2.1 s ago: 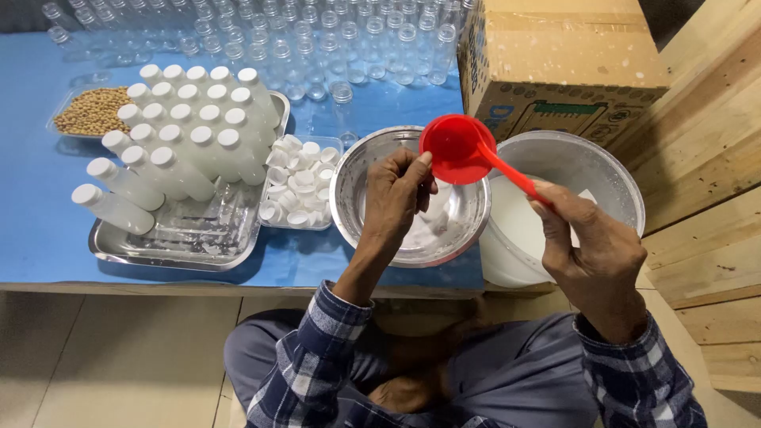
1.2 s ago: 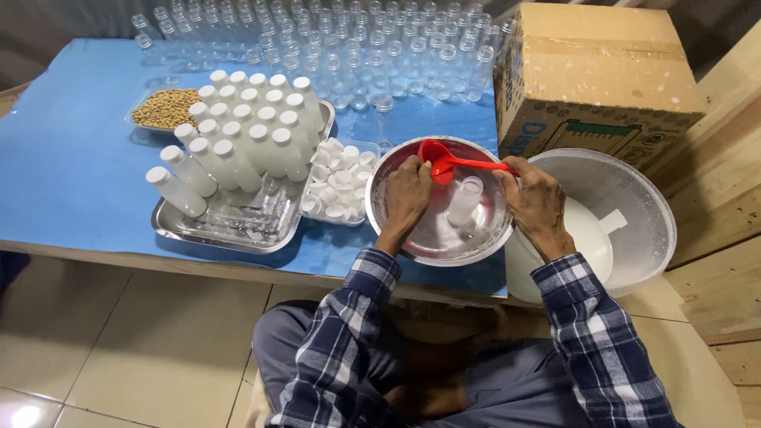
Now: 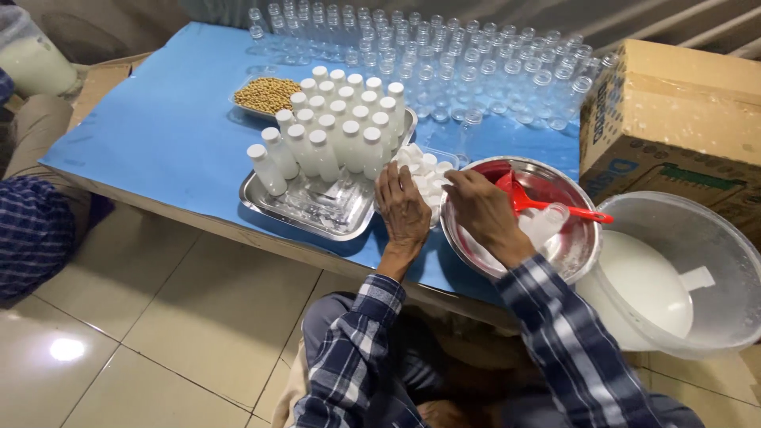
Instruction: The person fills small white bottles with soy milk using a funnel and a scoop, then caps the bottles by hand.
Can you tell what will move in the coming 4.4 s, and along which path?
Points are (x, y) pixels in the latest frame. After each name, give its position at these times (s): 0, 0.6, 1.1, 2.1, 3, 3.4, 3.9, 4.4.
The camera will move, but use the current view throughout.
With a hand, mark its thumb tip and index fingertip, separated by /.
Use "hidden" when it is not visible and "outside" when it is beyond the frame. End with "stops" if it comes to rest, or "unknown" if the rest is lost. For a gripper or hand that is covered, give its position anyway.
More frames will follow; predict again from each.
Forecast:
white bottle cap: hidden hidden hidden (567, 164) (561, 206) (559, 209) (555, 209) (547, 210)
left hand: (413, 181)/(405, 168) (415, 186)/(409, 173) (416, 185)/(409, 170) (544, 207)/(529, 169) (554, 230)/(557, 206) (553, 231)/(553, 208) (547, 229)/(545, 216) (549, 232)/(546, 213)
right hand: (445, 189)/(445, 174) (421, 178)/(418, 158) (420, 178)/(423, 162) (557, 177)/(569, 152) (554, 213)/(551, 191) (554, 218)/(551, 195) (542, 217)/(550, 198) (546, 221)/(541, 205)

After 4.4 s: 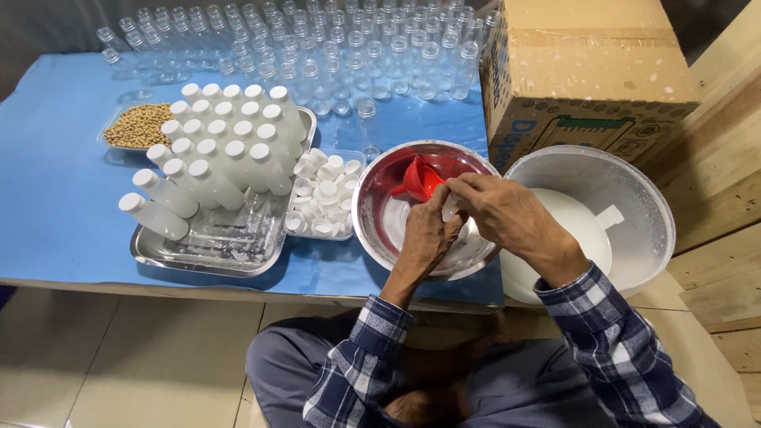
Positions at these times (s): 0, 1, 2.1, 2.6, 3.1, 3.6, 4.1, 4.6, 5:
small plastic bottle: (452, 208) (449, 210) (453, 212) (453, 211) (458, 212) (464, 210) (349, 208) (250, 194) (252, 196)
white bottle cap: (455, 193) (451, 194) (456, 193) (457, 194) (460, 192) (469, 192) (351, 182) (239, 174) (243, 178)
left hand: (462, 214)/(455, 196) (461, 209)/(455, 205) (465, 224)/(458, 203) (465, 222)/(454, 204) (463, 224)/(454, 204) (465, 220)/(462, 202) (366, 209)/(350, 181) (262, 191)/(237, 181) (264, 190)/(240, 179)
right hand: (457, 204)/(449, 188) (455, 203)/(466, 194) (458, 204)/(467, 193) (465, 204)/(469, 195) (460, 203)/(471, 196) (459, 204)/(480, 193) (353, 208)/(359, 178) (270, 252)/(265, 249) (260, 252)/(263, 242)

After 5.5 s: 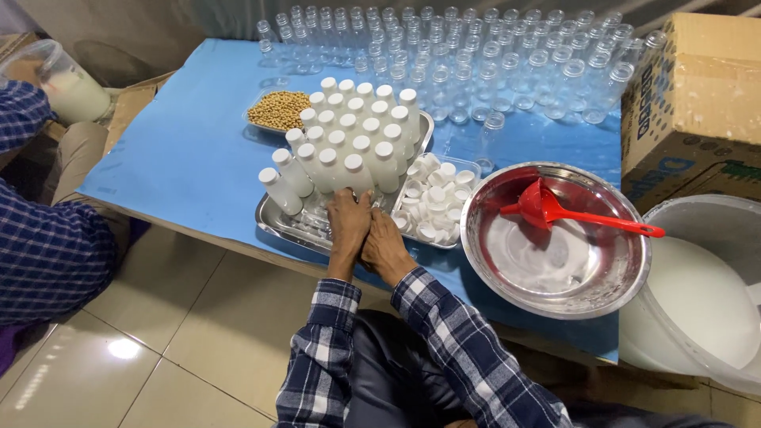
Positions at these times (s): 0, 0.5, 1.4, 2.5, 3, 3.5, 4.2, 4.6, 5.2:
red long-handled scoop: (587, 218) (587, 218) (587, 218) (587, 218) (587, 218) (569, 221) (582, 220) (586, 223) (580, 225)
small plastic bottle: (489, 139) (489, 139) (489, 139) (486, 139) (532, 137) (533, 202) (587, 252) (585, 254) (597, 266)
left hand: (367, 192)/(356, 200) (364, 196)/(354, 203) (362, 208)/(364, 216) (481, 157)/(474, 124) (529, 160)/(523, 122) (537, 202)/(513, 179) (589, 256)/(571, 228) (571, 265)/(555, 228) (542, 221)/(518, 215)
right hand: (358, 241)/(362, 230) (348, 228)/(356, 223) (352, 240)/(357, 241) (481, 136)/(483, 118) (519, 135)/(536, 111) (575, 232)/(583, 221) (599, 242)/(602, 230) (606, 249)/(603, 238) (604, 250)/(595, 243)

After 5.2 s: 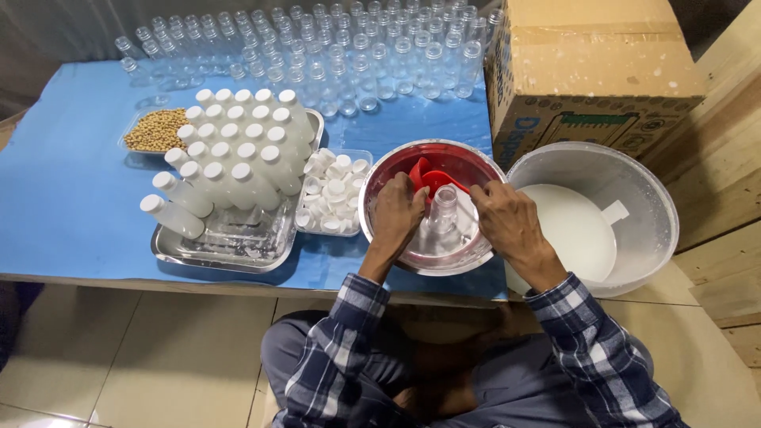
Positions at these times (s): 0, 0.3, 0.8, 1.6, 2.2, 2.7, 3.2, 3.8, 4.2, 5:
red funnel: (421, 176) (422, 174) (403, 162) (455, 176) stops
red long-handled scoop: (460, 185) (458, 178) (487, 170) (553, 179) (549, 219) (552, 223) (584, 192) (487, 178) (531, 148) (562, 200)
left hand: (429, 189)/(411, 188) (427, 188)/(420, 195) (389, 175)/(394, 184) (428, 189)/(430, 205) (434, 192)/(433, 205) (436, 192)/(435, 206) (434, 192)/(435, 207) (436, 190)/(433, 210) (434, 189)/(431, 210) (432, 187)/(431, 204)
right hand: (486, 203)/(479, 199) (486, 202)/(479, 196) (503, 194)/(505, 192) (584, 211)/(584, 207) (561, 219)/(563, 223) (565, 221)/(560, 223) (624, 182)/(613, 193) (514, 202)/(510, 184) (578, 193)/(571, 176) (572, 207)/(571, 205)

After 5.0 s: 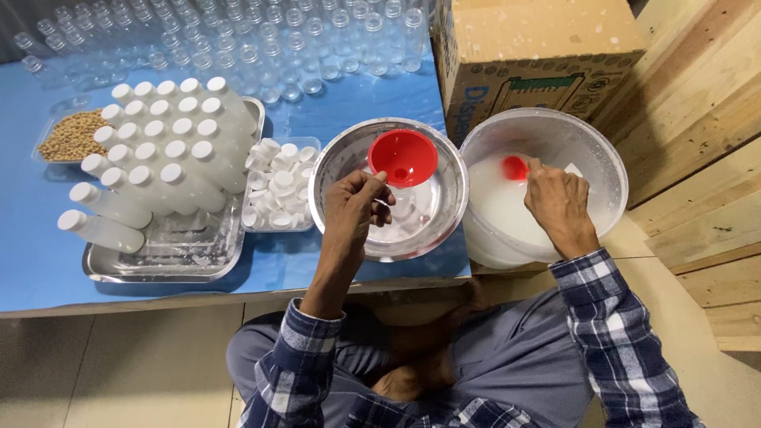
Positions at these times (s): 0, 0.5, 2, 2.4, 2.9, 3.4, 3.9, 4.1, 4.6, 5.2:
red long-handled scoop: (521, 170) (510, 176) (517, 200) (501, 186) (509, 177) (519, 170) (540, 144) (510, 135) (430, 161) (530, 155)
left hand: (386, 171)/(387, 189) (387, 170)/(385, 189) (384, 172)/(386, 191) (384, 172)/(385, 192) (384, 174)/(386, 194) (390, 173)/(391, 193) (393, 178)/(388, 202) (391, 180)/(390, 202) (382, 177)/(379, 200) (382, 177)/(374, 201)
right hand: (531, 176)/(531, 173) (523, 179)/(527, 179) (519, 192)/(530, 192) (518, 176)/(523, 181) (523, 173)/(525, 175) (544, 159)/(541, 164) (598, 110)/(589, 125) (571, 101)/(561, 120) (458, 190)/(450, 172) (562, 161)/(555, 160)

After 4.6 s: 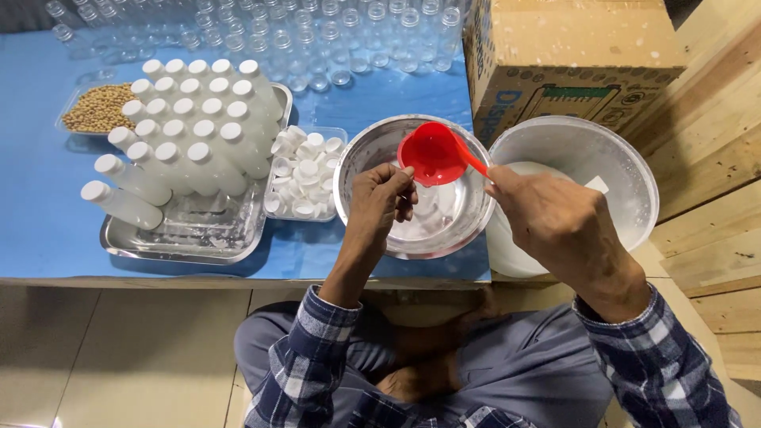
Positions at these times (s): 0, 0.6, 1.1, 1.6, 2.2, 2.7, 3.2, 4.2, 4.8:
red long-handled scoop: (467, 156) (561, 161) (537, 185) (534, 188) (571, 166) (580, 161) (547, 130) (552, 154) (541, 193)
right hand: (493, 187)/(487, 168) (593, 169)/(585, 168) (548, 187)/(545, 187) (545, 189)/(542, 189) (599, 163)/(591, 166) (615, 160)/(604, 164) (610, 117)/(595, 128) (590, 178)/(584, 168) (554, 192)/(555, 193)

